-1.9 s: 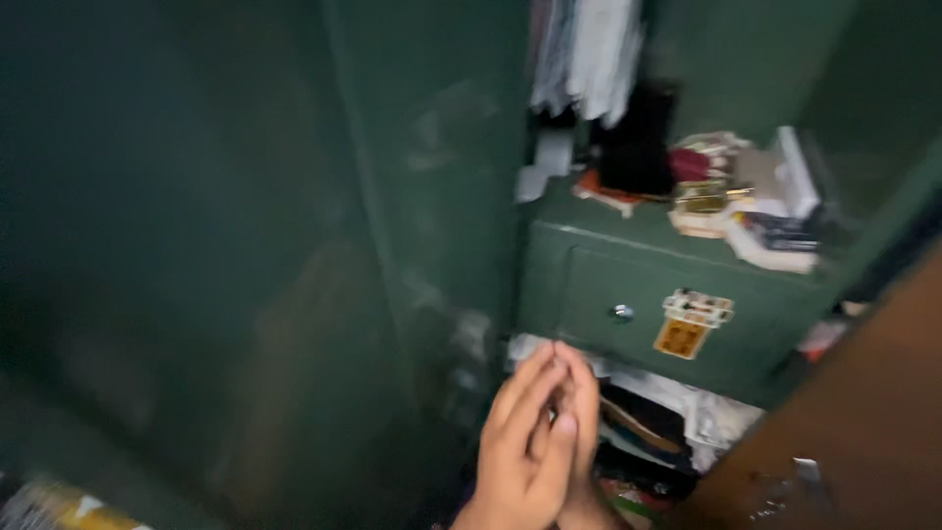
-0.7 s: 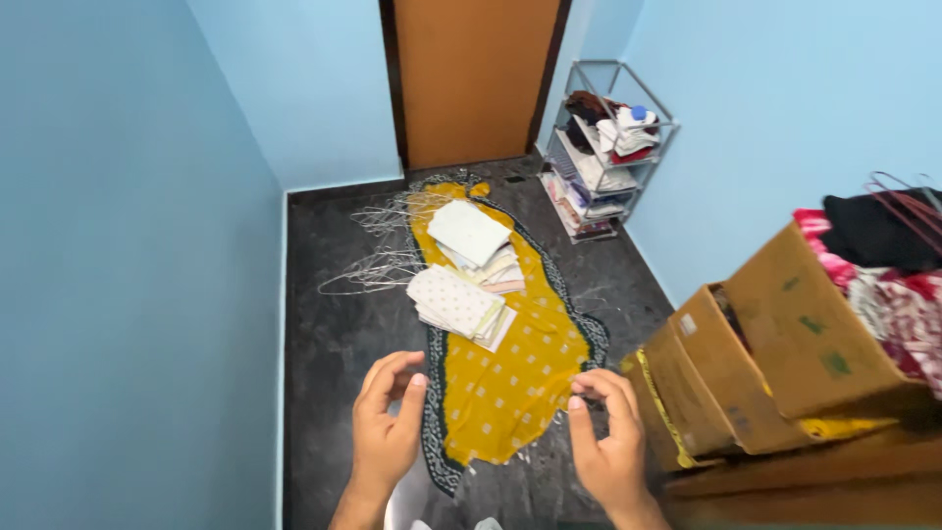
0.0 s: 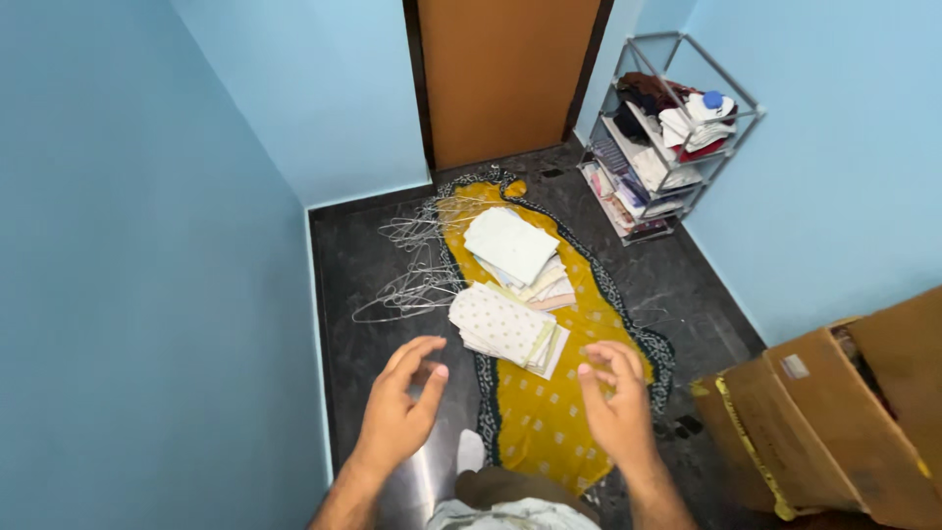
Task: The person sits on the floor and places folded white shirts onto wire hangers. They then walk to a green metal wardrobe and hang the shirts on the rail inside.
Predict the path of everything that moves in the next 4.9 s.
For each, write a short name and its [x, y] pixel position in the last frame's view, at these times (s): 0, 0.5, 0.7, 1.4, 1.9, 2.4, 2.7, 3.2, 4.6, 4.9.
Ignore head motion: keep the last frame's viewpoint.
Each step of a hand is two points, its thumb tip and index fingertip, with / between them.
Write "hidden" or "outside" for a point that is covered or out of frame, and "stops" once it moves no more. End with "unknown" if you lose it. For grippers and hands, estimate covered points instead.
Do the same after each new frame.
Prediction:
folded white shirt with green square pattern: [499, 322] [499, 322] [499, 322] [499, 322] [499, 322] [499, 322] [486, 329] [504, 313] [516, 404] [525, 410]
left hand: [442, 370]/[440, 341] [385, 267]/[389, 243] [392, 258]/[398, 235] [446, 328]/[453, 305] [482, 347]/[491, 334] [472, 363]/[487, 355] [471, 360]/[484, 351] [488, 331]/[495, 319] [503, 338]/[531, 350] [526, 342]/[549, 358]
right hand: [585, 368]/[589, 348] [496, 273]/[505, 260] [498, 286]/[507, 272] [510, 360]/[521, 355] [518, 380]/[521, 377] [516, 357]/[529, 360] [518, 355]/[523, 359] [517, 322]/[520, 321] [550, 479]/[559, 474] [539, 479]/[570, 489]

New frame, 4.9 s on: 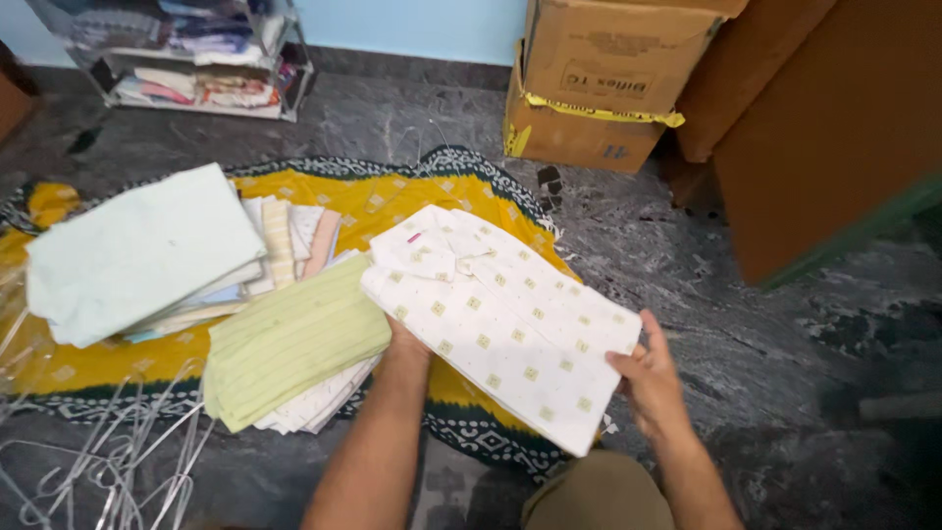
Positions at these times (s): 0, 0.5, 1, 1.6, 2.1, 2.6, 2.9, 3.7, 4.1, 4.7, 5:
folded white shirt with green square pattern: [500, 324] [526, 348] [525, 337] stops
left hand: [389, 261]/[436, 238] [457, 274]/[502, 278] [501, 340]/[492, 321] [514, 353]/[513, 334] [516, 353]/[516, 327] [520, 356]/[514, 328] [520, 358]/[511, 330] [515, 361]/[518, 328] [515, 359]/[516, 326] [504, 350]/[514, 331] [484, 326]/[486, 317]
right hand: [612, 356]/[639, 317] [561, 434]/[562, 417] [580, 396]/[568, 386] [521, 326]/[520, 320] [521, 319]/[520, 314] [518, 332]/[520, 301] [528, 352]/[521, 333] [532, 331]/[529, 307] [523, 325]/[527, 317] [525, 343]/[523, 325] [553, 412]/[566, 410]

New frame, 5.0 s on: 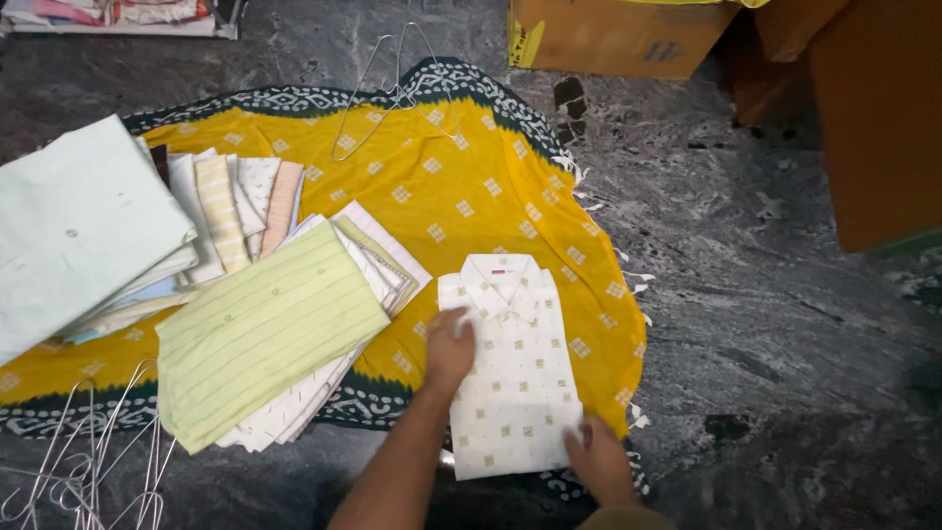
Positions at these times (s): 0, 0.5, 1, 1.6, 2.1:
folded white shirt with green square pattern: [509, 368] [512, 395] [509, 389] [782, 458] [541, 404]
left hand: [471, 328]/[473, 315] [479, 431]/[442, 408] [514, 447]/[516, 430] [628, 297]/[609, 279] [465, 328]/[473, 308]
right hand: [567, 435]/[583, 428] [532, 501]/[535, 468] [541, 441]/[533, 417] [545, 413]/[526, 403] [644, 381]/[601, 360]

